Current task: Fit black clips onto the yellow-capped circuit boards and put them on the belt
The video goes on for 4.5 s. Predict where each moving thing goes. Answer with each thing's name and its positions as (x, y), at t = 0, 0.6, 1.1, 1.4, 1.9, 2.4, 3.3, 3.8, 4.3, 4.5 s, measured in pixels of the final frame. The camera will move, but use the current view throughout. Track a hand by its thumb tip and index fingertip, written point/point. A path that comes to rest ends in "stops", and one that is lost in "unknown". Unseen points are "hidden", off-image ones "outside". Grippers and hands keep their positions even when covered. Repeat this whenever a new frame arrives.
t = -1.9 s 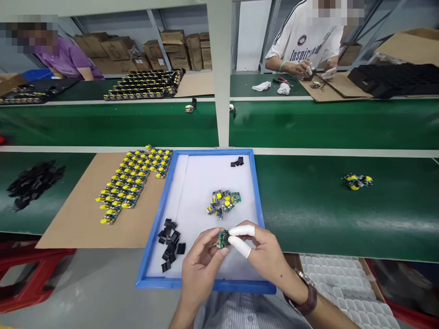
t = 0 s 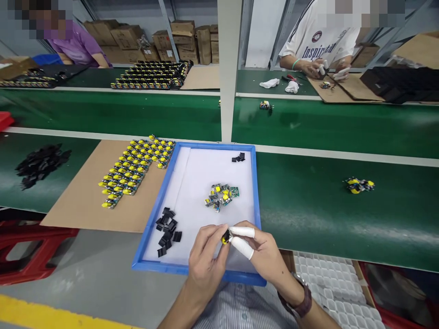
yellow-capped circuit board: (226, 238) (308, 188) (332, 185) (347, 183) stops
yellow-capped circuit board: hidden hidden hidden hidden hidden (215, 209) (218, 227) (218, 234) stops
black clip: hidden hidden hidden hidden hidden (227, 225) (230, 226) (227, 230) (225, 233) (225, 234)
right hand: (235, 243)/(230, 236) (313, 190)/(310, 190) (320, 179)/(327, 170) (224, 228)/(217, 223) (187, 243)/(186, 243) (233, 231)/(231, 235) (236, 227)/(232, 226) (233, 234)/(230, 231) (231, 236)/(228, 234) (232, 240)/(226, 237)

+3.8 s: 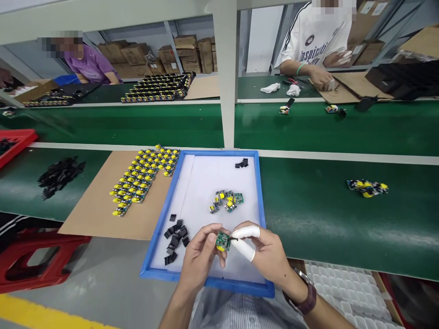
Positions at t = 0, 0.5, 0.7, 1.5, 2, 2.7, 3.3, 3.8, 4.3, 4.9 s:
yellow-capped circuit board: (222, 241) (225, 242) (225, 242) (228, 243) (230, 243) (232, 243) (241, 248) (271, 216) (350, 184) hidden
black clip: (231, 238) (229, 241) (229, 242) (230, 243) (233, 244) (235, 244) (242, 243) hidden hidden hidden
left hand: (215, 235)/(223, 228) (224, 251)/(224, 239) (225, 251)/(222, 239) (228, 251)/(225, 240) (231, 250)/(228, 240) (233, 251)/(229, 240) (238, 255)/(241, 239) (237, 247)/(233, 226) (196, 240)/(190, 228) (164, 237)/(165, 227)
right hand: (237, 241)/(234, 239) (235, 244)/(232, 242) (236, 247)/(230, 245) (240, 251)/(228, 245) (250, 256)/(238, 257) (248, 253)/(240, 258) (248, 255)/(239, 242) (283, 218)/(274, 212) (339, 181)/(350, 176) (188, 251)/(187, 256)

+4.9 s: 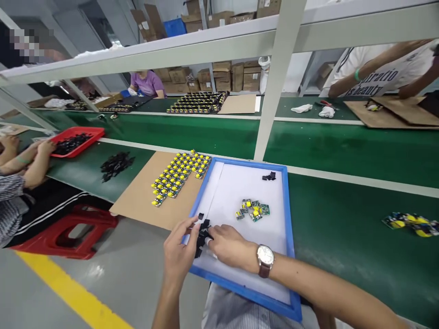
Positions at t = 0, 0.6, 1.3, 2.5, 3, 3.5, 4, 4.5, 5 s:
yellow-capped circuit board: (264, 210) (264, 210) (261, 241) (258, 253) (261, 253) (264, 252) (265, 250) (267, 251) (264, 254)
black clip: hidden (254, 247) (283, 244) (266, 253) (267, 257) (271, 256) (271, 254) (274, 251) (271, 253)
left hand: (197, 227)/(198, 219) (243, 216)/(249, 207) (266, 250)/(263, 228) (263, 266)/(261, 243) (267, 264)/(265, 242) (270, 263)/(269, 243) (272, 258)/(271, 243) (274, 265)/(270, 239) (269, 266)/(271, 243)
right hand: (212, 247)/(211, 251) (263, 248)/(254, 246) (289, 250)/(287, 240) (274, 264)/(268, 251) (279, 265)/(266, 255) (278, 261)/(268, 256) (281, 261)/(274, 261) (281, 255)/(274, 250) (277, 255)/(269, 250)

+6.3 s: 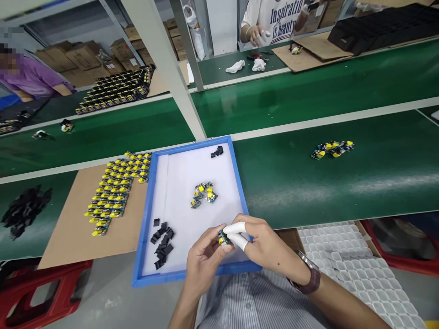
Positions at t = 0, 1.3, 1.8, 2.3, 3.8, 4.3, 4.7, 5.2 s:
yellow-capped circuit board: (224, 238) (225, 239) (249, 200) (314, 156) hidden hidden hidden hidden
yellow-capped circuit board: (195, 202) (195, 202) (195, 202) (195, 202) (194, 202) (208, 228) (213, 229) (212, 232)
black clip: hidden hidden hidden hidden (222, 221) (214, 225) (218, 228) (216, 232)
left hand: (229, 245)/(226, 226) (225, 246)/(223, 228) (227, 235)/(218, 216) (195, 244)/(195, 233) (194, 220)/(197, 205) (212, 236)/(208, 222) (217, 239)/(214, 222) (216, 243)/(212, 229)
right hand: (237, 238)/(223, 241) (232, 241)/(225, 233) (256, 199)/(254, 195) (298, 156)/(309, 147) (233, 219)/(220, 221) (221, 227)/(213, 224) (225, 229)/(217, 228) (222, 235)/(214, 236)

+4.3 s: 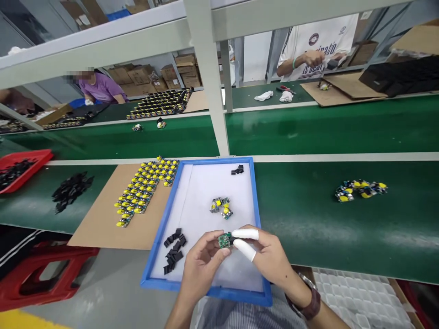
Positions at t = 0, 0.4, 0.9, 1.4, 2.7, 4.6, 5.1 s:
yellow-capped circuit board: (224, 240) (230, 243) (228, 246) (228, 249) (231, 254) hidden hidden
black clip: (232, 239) (235, 243) (232, 246) (231, 249) (235, 248) hidden hidden
left hand: (227, 250)/(225, 235) (232, 255)/(231, 237) (230, 258)/(228, 243) (230, 261)/(227, 244) (230, 261)/(235, 248) unknown
right hand: (237, 243)/(231, 238) (241, 246)/(235, 243) (237, 252)/(231, 250) (238, 254)/(228, 252) (237, 262)/(231, 249) unknown

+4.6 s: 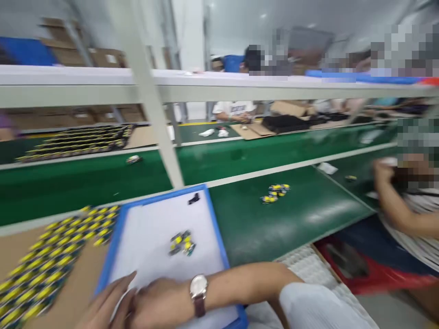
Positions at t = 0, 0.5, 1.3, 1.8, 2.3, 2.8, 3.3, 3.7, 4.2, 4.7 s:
yellow-capped circuit board: hidden hidden (180, 278) (183, 286) (184, 290) (197, 294) (195, 296) (192, 289) (203, 287) (196, 290)
black clip: hidden hidden (217, 252) (210, 262) (203, 272) (205, 281) (205, 284) (209, 281) (206, 279) (212, 272)

